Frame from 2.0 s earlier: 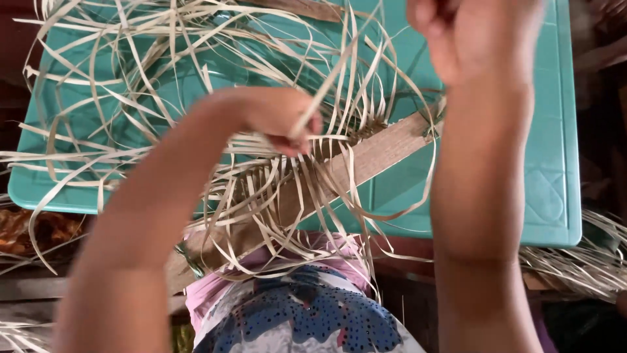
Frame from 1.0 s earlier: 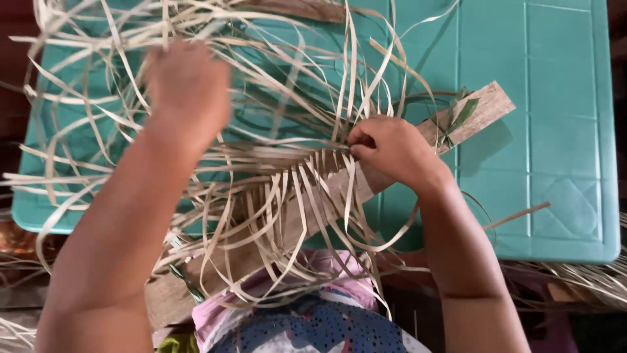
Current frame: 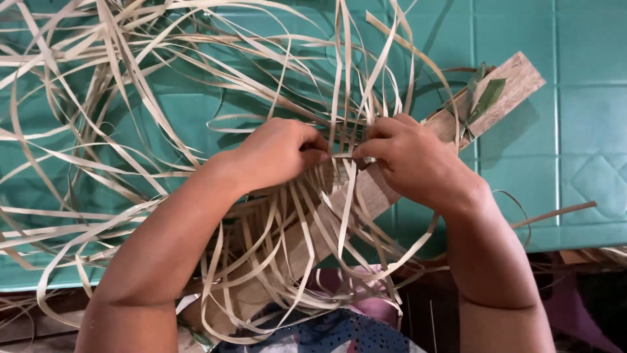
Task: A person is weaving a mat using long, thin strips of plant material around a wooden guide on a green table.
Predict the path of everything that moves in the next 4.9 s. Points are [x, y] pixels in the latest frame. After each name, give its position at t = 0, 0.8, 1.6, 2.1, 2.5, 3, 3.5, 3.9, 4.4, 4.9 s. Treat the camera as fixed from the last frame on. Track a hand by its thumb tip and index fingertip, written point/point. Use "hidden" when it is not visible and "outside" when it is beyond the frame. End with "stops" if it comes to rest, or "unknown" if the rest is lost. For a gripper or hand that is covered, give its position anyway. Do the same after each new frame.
bunch of pale plant strips: [343, 137] [342, 124] [316, 142] [324, 155] [332, 147] [333, 152] [332, 146] [333, 149] [335, 147] [335, 156]
left hand: [324, 156]/[325, 156] [315, 156]/[317, 161] [323, 156]/[305, 162] [321, 151]/[307, 160] [324, 151]/[311, 159] [325, 151]/[313, 157] [323, 156]/[315, 160] [324, 150]/[316, 162] [323, 151]/[317, 158] [331, 156]/[322, 157]
right hand: [380, 154]/[357, 158] [328, 143]/[340, 133] [314, 203]/[313, 201] [317, 200]/[325, 197] [326, 176]/[345, 176] [334, 175]/[347, 170] [330, 153]/[334, 145] [325, 176]/[335, 173] [339, 142]/[353, 147] [331, 172]/[348, 177]

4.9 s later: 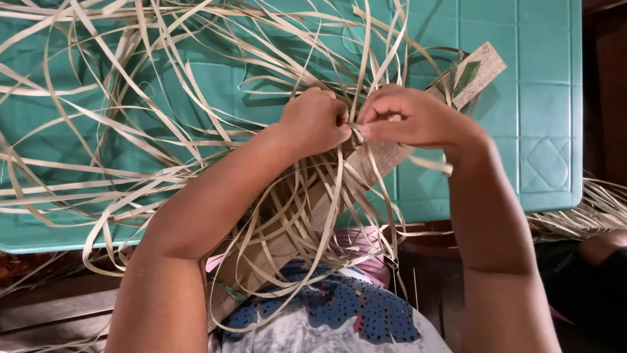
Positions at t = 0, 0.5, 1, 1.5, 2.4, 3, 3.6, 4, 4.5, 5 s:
bunch of pale plant strips: [355, 123] [355, 119] [356, 108] [360, 113] [364, 114] [364, 114] [367, 109] [367, 96] [377, 90] [375, 93]
right hand: [363, 129]/[372, 136] [428, 147]/[417, 165] [355, 109]/[357, 104] [355, 150]/[360, 144] [370, 136]/[371, 135] [356, 138]/[386, 143] [368, 112]/[379, 117] [364, 94]/[383, 115] [376, 94]/[398, 109] [372, 105]/[384, 111]

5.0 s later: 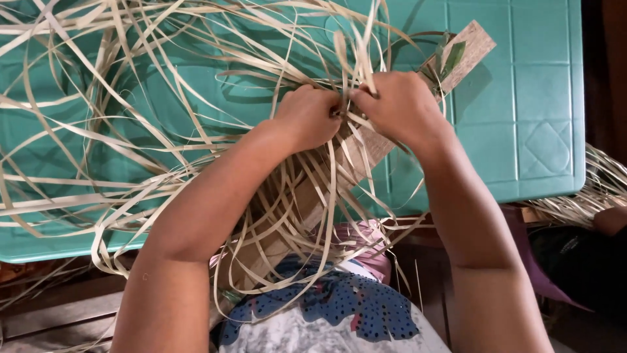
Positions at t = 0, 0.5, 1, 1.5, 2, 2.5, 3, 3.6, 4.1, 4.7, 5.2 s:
bunch of pale plant strips: [359, 86] [366, 98] [374, 99] [369, 105] [383, 83] [395, 74] [353, 73] [369, 81] [370, 110] [391, 82] [373, 87]
left hand: [335, 118]/[327, 123] [336, 116]/[325, 128] [337, 115]/[329, 128] [342, 118]/[332, 122] [341, 116]/[331, 120] [344, 118]/[332, 121] [336, 117]/[332, 119] [340, 113]/[328, 123] [354, 115]/[333, 122] [346, 119]/[337, 111] [350, 119]/[337, 111]
right hand: [354, 99]/[369, 105] [349, 142]/[360, 142] [355, 147]/[359, 142] [354, 156]/[372, 166] [368, 103]/[370, 108] [429, 23]/[430, 25] [355, 87]/[383, 97] [363, 101]/[364, 87] [374, 155]/[377, 152] [469, 114]/[385, 73] unknown

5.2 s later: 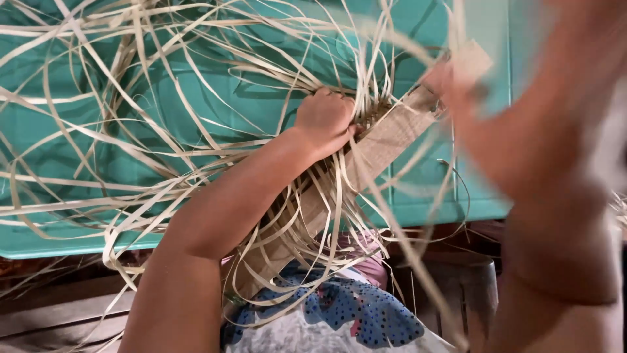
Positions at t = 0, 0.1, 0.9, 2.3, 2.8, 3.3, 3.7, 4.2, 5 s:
bunch of pale plant strips: [377, 98] [368, 91] [369, 101] [349, 120] [369, 115] [371, 120] [358, 99] [369, 88] [381, 89]
left hand: [355, 127]/[342, 120] [344, 123]/[342, 123] [362, 113]/[345, 118] unknown

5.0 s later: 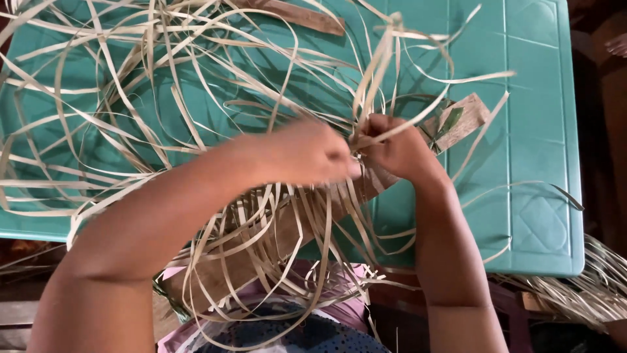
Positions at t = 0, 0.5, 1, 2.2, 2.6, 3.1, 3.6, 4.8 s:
bunch of pale plant strips: [364, 118] [369, 104] [342, 137] [337, 136] [335, 138] [342, 132] [332, 143] [330, 153]
left hand: [351, 163]/[334, 177] [372, 132]/[381, 130] [278, 62]/[213, 85] [323, 149]/[322, 152] [324, 148]/[324, 152] [326, 150]/[316, 158] [321, 147]/[312, 156] [321, 149]/[312, 156]
right hand: [359, 142]/[366, 141] [351, 145]/[358, 153] [351, 141]/[343, 141] [362, 148]/[345, 148] [344, 142]/[341, 139] [333, 143]/[343, 139] [326, 164]/[335, 160] [334, 158]/[345, 163]

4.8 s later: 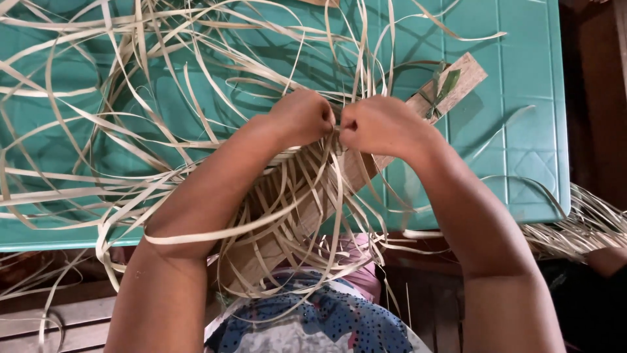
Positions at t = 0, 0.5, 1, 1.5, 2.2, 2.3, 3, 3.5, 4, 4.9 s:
bunch of pale plant strips: [339, 127] [343, 113] [342, 101] [357, 110] [360, 122] [361, 123] [366, 94] [377, 90] [357, 90] [367, 111]
left hand: [328, 124]/[320, 133] [332, 124]/[317, 131] [330, 124]/[317, 127] [336, 120]/[326, 132] [338, 126]/[328, 129] [336, 127]/[326, 131] [347, 123]/[329, 128] [342, 124]/[331, 122] [346, 125]/[334, 128] [356, 118]/[339, 130]
right hand: [345, 132]/[355, 137] [362, 83]/[362, 88] [332, 92]/[369, 90] [339, 152]/[346, 144] [357, 157]/[373, 158] [357, 162]/[377, 165] [366, 91]/[364, 86] [400, 56]/[393, 72] [353, 106]/[369, 118] [350, 145]/[381, 147]

